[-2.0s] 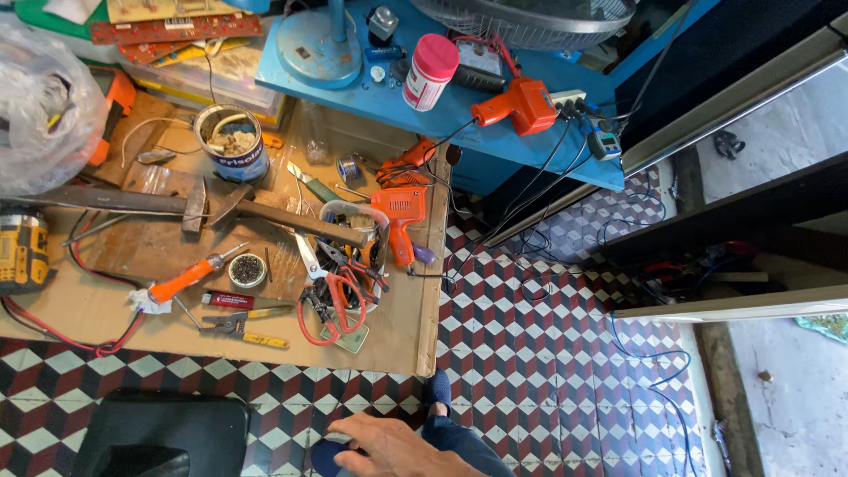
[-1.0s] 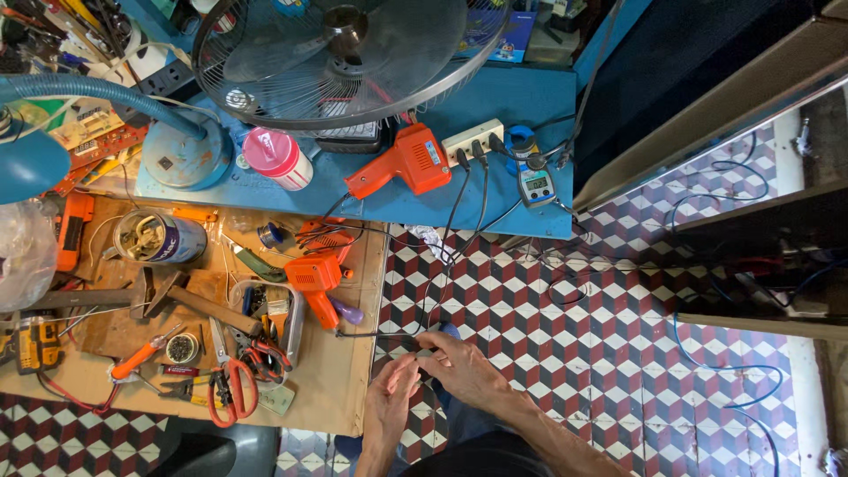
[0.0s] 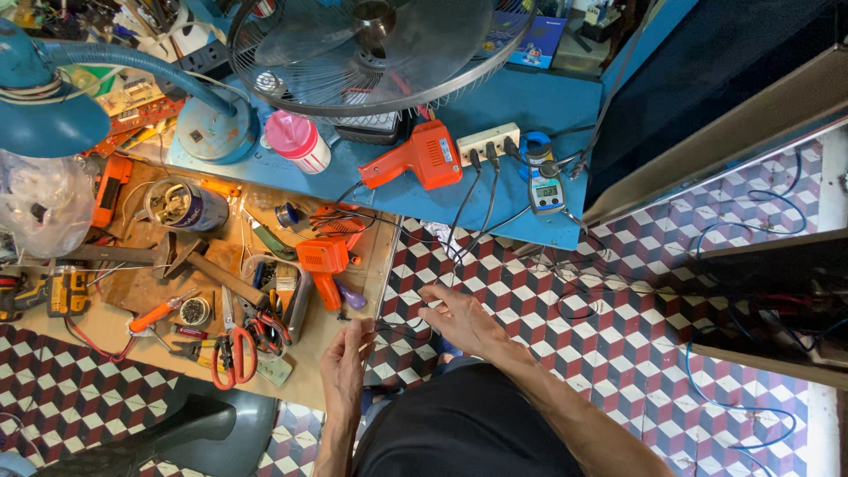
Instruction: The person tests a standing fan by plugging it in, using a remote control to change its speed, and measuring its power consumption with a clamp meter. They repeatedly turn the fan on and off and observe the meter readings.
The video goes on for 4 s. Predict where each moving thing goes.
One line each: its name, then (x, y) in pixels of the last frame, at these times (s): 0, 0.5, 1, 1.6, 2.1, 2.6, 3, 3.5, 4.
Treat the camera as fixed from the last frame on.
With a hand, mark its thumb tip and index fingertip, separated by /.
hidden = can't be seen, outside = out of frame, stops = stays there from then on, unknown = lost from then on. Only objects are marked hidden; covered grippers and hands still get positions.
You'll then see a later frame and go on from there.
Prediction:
left hand: (354, 326)/(371, 327) (356, 335)/(371, 333) (357, 338)/(372, 334) (362, 334)/(373, 330) outside outside outside outside outside/(166, 476)
right hand: (424, 313)/(424, 296) (427, 316)/(427, 297) (433, 319)/(433, 300) (431, 324)/(431, 304) (308, 439)/(303, 415) outside/(279, 464) (309, 464)/(314, 440) (308, 457)/(316, 431) (287, 460)/(292, 435)

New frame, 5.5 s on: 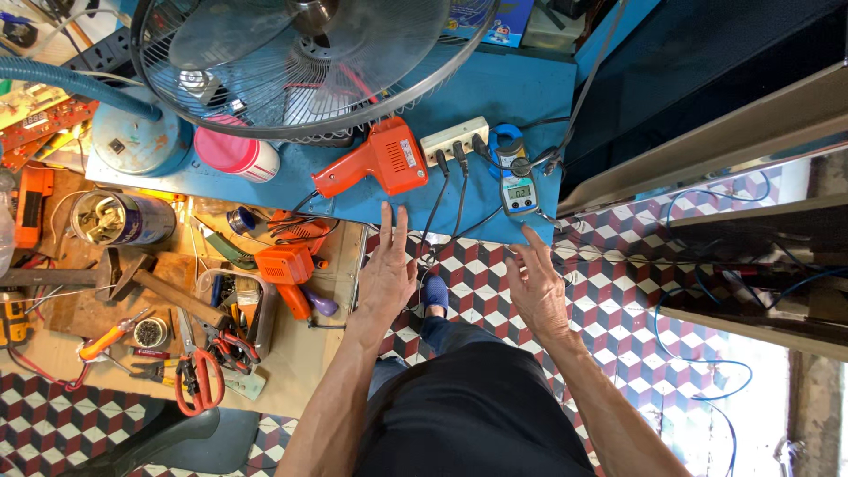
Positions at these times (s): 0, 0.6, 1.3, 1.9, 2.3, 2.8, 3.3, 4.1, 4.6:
left hand: (410, 265)/(397, 209) (414, 270)/(400, 213) (414, 275)/(399, 217) (413, 275)/(400, 218) (416, 277)/(403, 220) (405, 284)/(383, 229) outside outside outside
right hand: (510, 263)/(512, 249) (503, 278)/(503, 263) (500, 285)/(500, 266) (499, 286)/(499, 267) (502, 289)/(501, 270) (491, 285)/(490, 270) (389, 365)/(380, 338) outside outside

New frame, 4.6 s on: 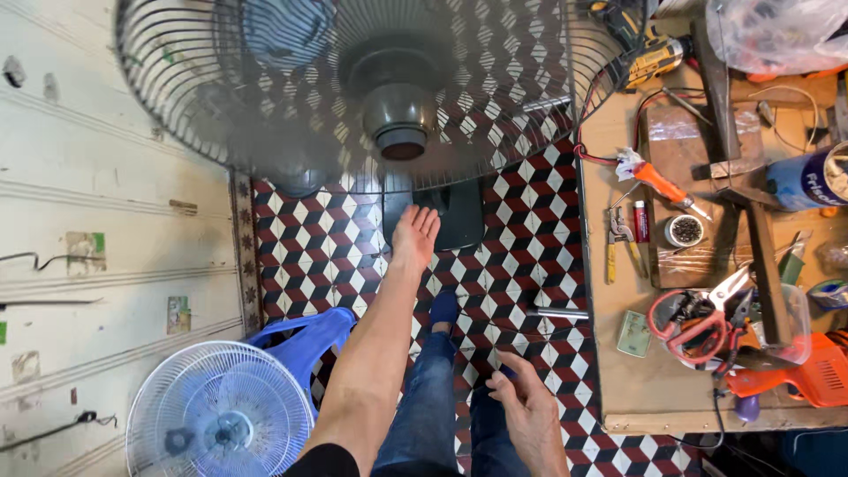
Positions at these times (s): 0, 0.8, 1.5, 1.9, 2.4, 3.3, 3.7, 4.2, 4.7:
left hand: (410, 210)/(419, 206) (397, 177)/(417, 173) (407, 191)/(423, 192) (567, 293)/(569, 297) (756, 425)/(753, 402) outside outside outside outside
right hand: (499, 374)/(501, 355) (505, 352)/(503, 344) (517, 358)/(516, 349) (630, 388)/(630, 375) outside outside outside outside outside

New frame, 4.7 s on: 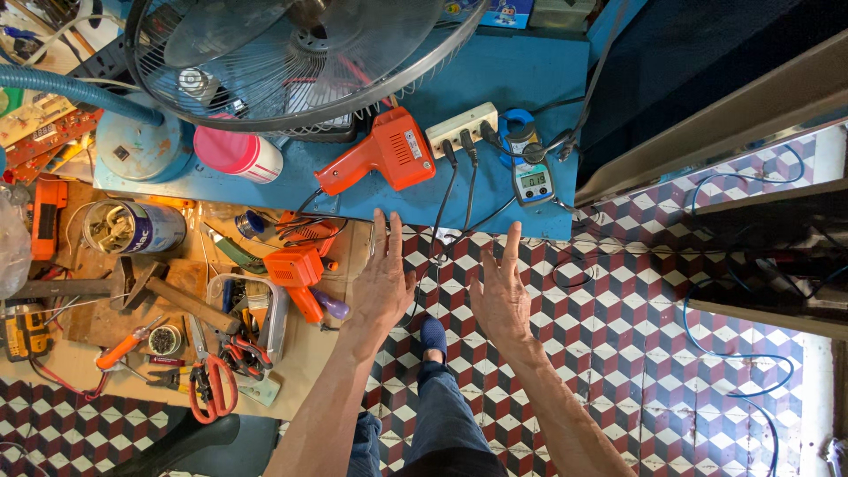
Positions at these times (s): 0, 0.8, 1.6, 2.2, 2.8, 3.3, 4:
left hand: (411, 276)/(390, 213) (398, 277)/(384, 236) outside outside outside outside outside
right hand: (474, 281)/(485, 250) (460, 278)/(472, 248) outside outside outside outside outside

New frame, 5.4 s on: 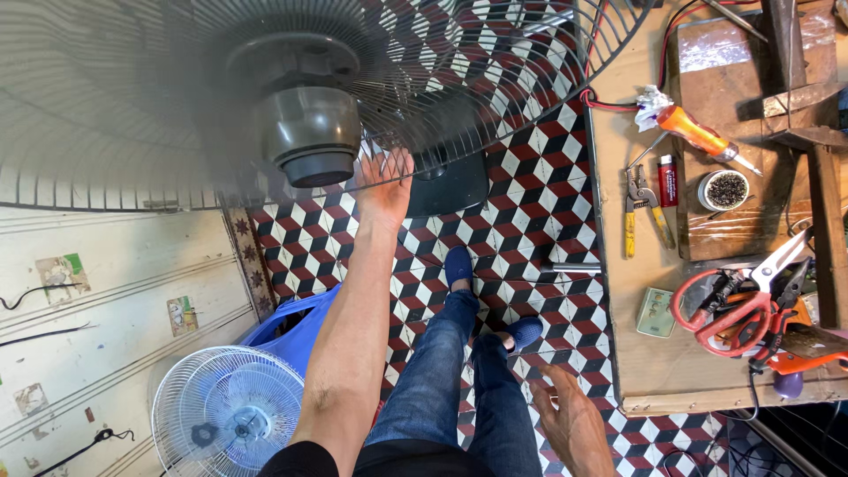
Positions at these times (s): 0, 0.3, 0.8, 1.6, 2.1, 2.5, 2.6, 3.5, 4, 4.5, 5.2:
black standing fan: (315, 119) (315, 119) (315, 119) (395, 100) outside stops
left hand: (359, 157)/(385, 145) (360, 158)/(385, 145) (389, 167)/(386, 161) (407, 151)/(380, 143) (453, 246)/(438, 233) (494, 379)/(482, 343) (482, 403)/(472, 361) outside/(338, 462) (278, 463)/(324, 439) (282, 453)/(325, 432) (285, 445)/(329, 428)
right hand: (535, 388)/(544, 373) (535, 389)/(543, 372) (534, 382)/(541, 365) (523, 371)/(529, 358) (526, 378)/(534, 362) (531, 404)/(540, 381) (530, 407)/(539, 385) outside outside outside outside

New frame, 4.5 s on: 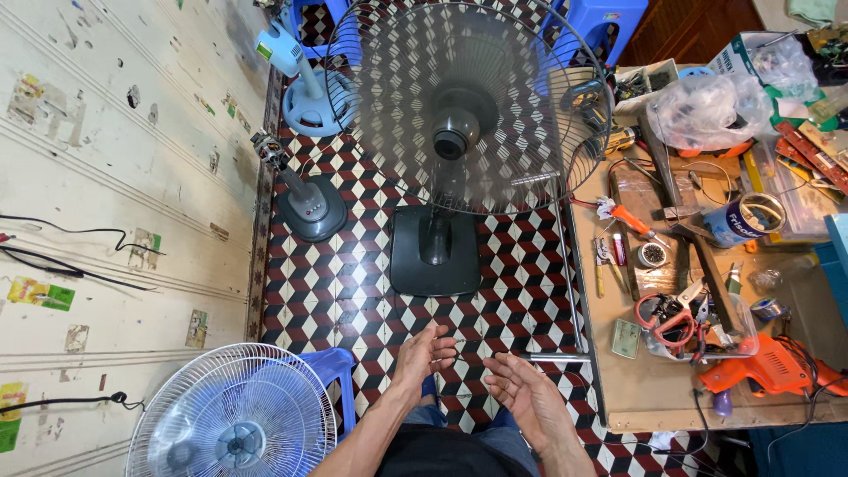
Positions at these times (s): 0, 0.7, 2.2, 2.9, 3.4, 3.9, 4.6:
left hand: (431, 324)/(445, 330) (432, 321)/(447, 329) (428, 324)/(445, 331) (429, 322)/(445, 330) (428, 323)/(445, 330) (419, 312)/(432, 317) (414, 313)/(431, 320)

